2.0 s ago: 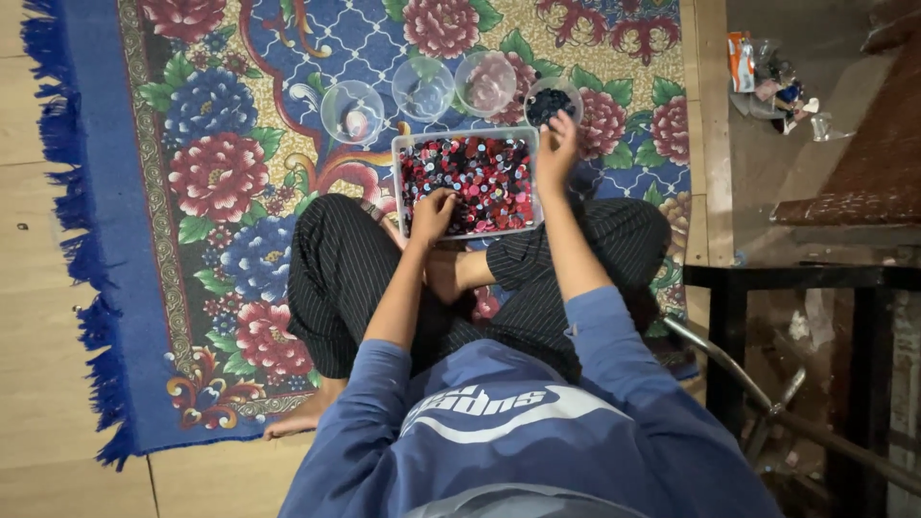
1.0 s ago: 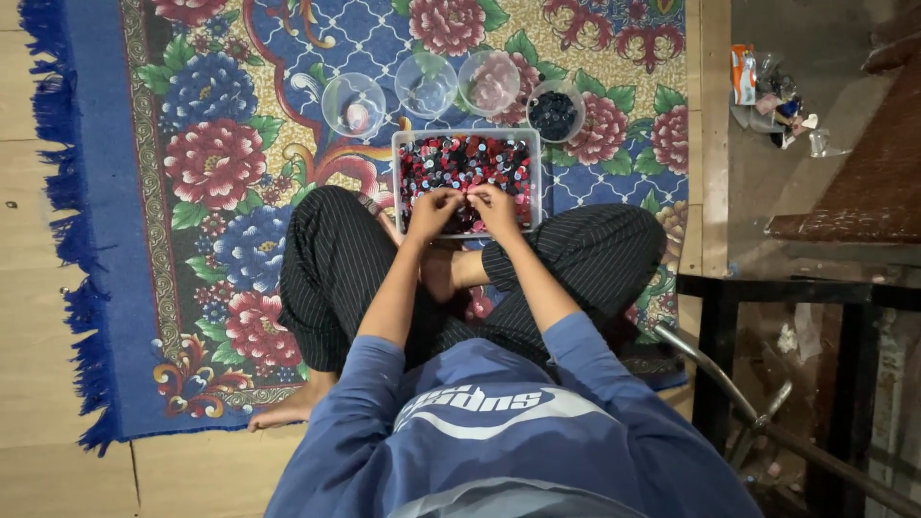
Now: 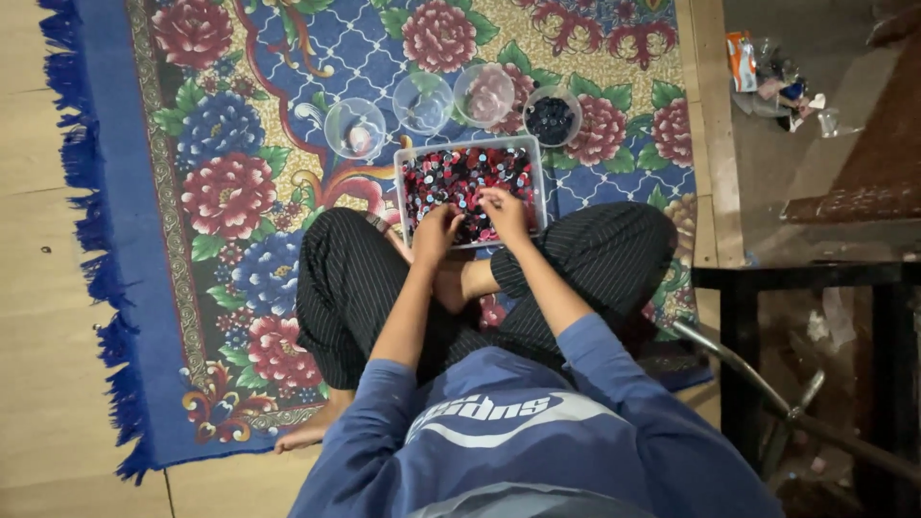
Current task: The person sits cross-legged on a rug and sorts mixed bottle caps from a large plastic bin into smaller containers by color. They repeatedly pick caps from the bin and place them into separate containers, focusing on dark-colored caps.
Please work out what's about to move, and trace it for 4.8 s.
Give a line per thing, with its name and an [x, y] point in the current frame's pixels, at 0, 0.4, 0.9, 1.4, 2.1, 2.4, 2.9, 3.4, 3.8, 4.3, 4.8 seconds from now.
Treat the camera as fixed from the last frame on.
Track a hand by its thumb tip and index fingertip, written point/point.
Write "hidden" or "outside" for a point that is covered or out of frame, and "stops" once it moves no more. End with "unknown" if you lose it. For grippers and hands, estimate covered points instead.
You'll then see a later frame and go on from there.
small dark cap: [481, 196] [549, 129] hidden hidden hidden hidden hidden hidden hidden hidden hidden
small dark cap: hidden hidden [455, 204] [464, 203] [542, 134] hidden hidden hidden hidden hidden hidden
small dark cap: hidden hidden hidden hidden hidden [463, 212] [473, 205] [552, 129] hidden hidden hidden
left hand: [465, 216]/[459, 213] [464, 219]/[457, 216] [452, 206]/[450, 196] [449, 210]/[447, 195] [454, 208]/[456, 201] [462, 212]/[462, 206] [459, 216]/[455, 204] [454, 209]/[446, 200] [482, 223]/[433, 183] [477, 234]/[443, 197] [456, 200]/[444, 188]
right hand: [479, 200]/[479, 189] [538, 138]/[546, 126] [458, 210]/[458, 197] [466, 206]/[466, 198] [533, 145]/[542, 128] [462, 217]/[464, 206] [473, 206]/[471, 201] [544, 132]/[557, 115] [482, 208]/[502, 179] [477, 238]/[500, 204] [463, 204]/[480, 193]

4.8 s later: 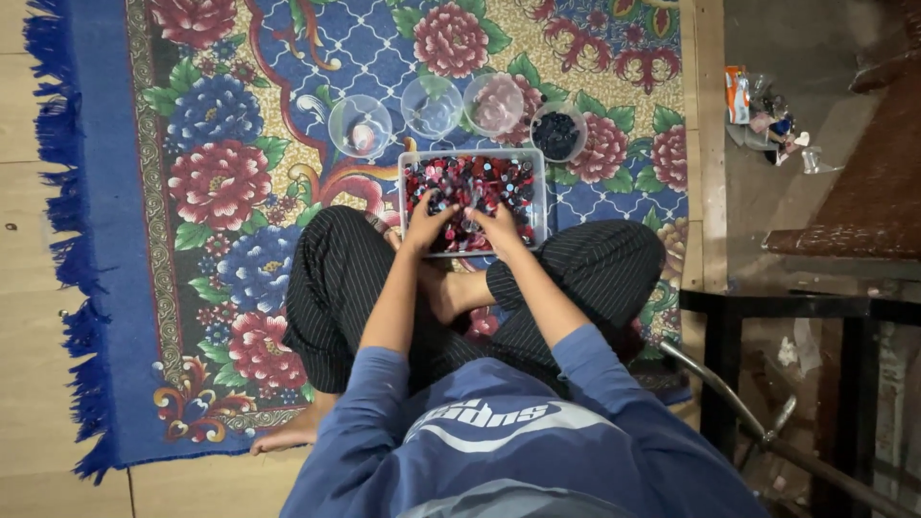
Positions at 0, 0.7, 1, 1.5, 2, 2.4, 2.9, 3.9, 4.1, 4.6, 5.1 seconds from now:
small dark cap: hidden hidden hidden hidden hidden hidden hidden [457, 212] [462, 212] [508, 184] hidden
left hand: [453, 206]/[441, 192] [435, 197]/[426, 183] [439, 199]/[430, 187] [440, 193]/[436, 180] [441, 205]/[437, 189] [458, 222]/[450, 203] [452, 214]/[450, 206] [458, 214]/[458, 210] [460, 215]/[462, 211] [451, 213]/[449, 212] [453, 211]/[451, 209]
right hand: [460, 210]/[477, 200] [485, 201]/[490, 188] [476, 206]/[481, 192] [466, 213]/[472, 197] [476, 205]/[480, 202] [475, 203]/[476, 200] [479, 203]/[479, 194] [455, 217]/[455, 207] [464, 215]/[464, 211] [502, 184]/[504, 179] [488, 194]/[486, 187]

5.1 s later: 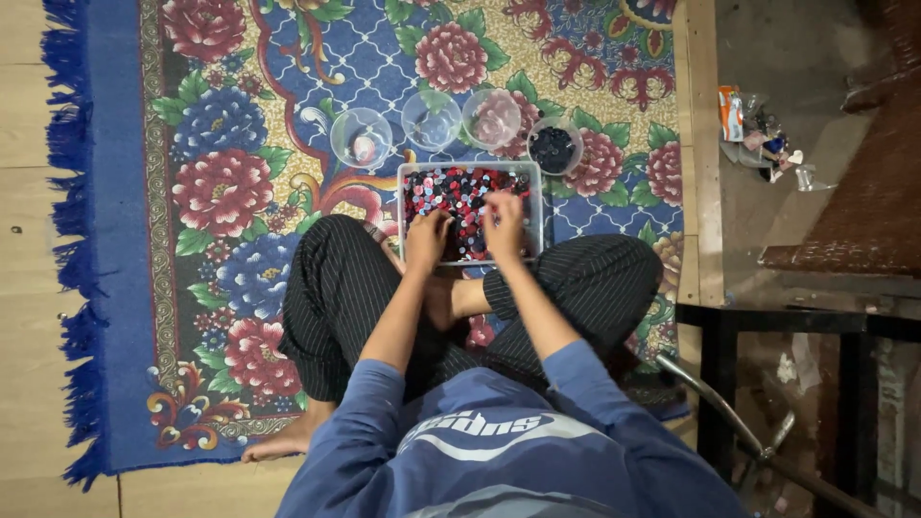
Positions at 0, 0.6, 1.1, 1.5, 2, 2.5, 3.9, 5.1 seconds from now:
small dark cap: hidden hidden hidden hidden [463, 226] [462, 231] [534, 188] hidden
left hand: [452, 220]/[449, 218] [454, 221]/[452, 218] [458, 223]/[455, 219] [463, 230]/[462, 224] [460, 230]/[461, 222] [460, 231]/[459, 220] [460, 227]/[456, 223] [465, 237]/[465, 230]
right hand: [486, 204]/[484, 197] [464, 223]/[464, 220] [466, 226]/[466, 222] [467, 232]/[468, 220] [471, 227]/[469, 224] [463, 234]/[467, 229] [532, 186]/[531, 187] [480, 225]/[479, 219]

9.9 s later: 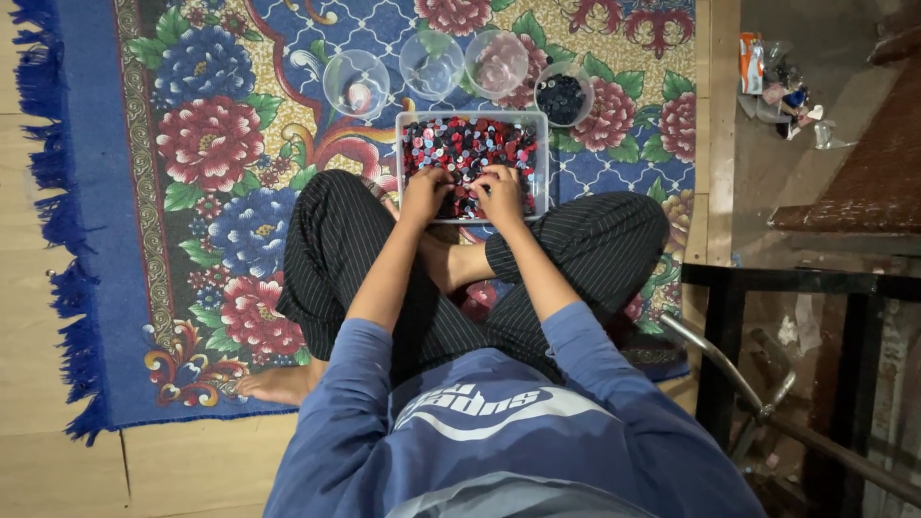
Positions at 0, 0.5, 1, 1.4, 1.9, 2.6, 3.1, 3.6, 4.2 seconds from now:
small dark cap: hidden hidden [487, 174] [535, 128] hidden hidden hidden hidden hidden
small dark cap: hidden hidden hidden hidden hidden [464, 182] [529, 141] hidden hidden
left hand: [453, 187]/[452, 181] [454, 186]/[453, 176] [457, 184]/[456, 177] [459, 184]/[455, 182] [457, 184]/[453, 183] [455, 187]/[453, 181] [441, 171]/[435, 160] stops
right hand: [472, 186]/[476, 185] [471, 185]/[472, 173] [484, 172]/[485, 169] [532, 125]/[529, 123] [464, 174]/[464, 162] [468, 181]/[467, 178] [523, 135]/[524, 137] [483, 186]/[481, 180] [481, 185]/[476, 178]

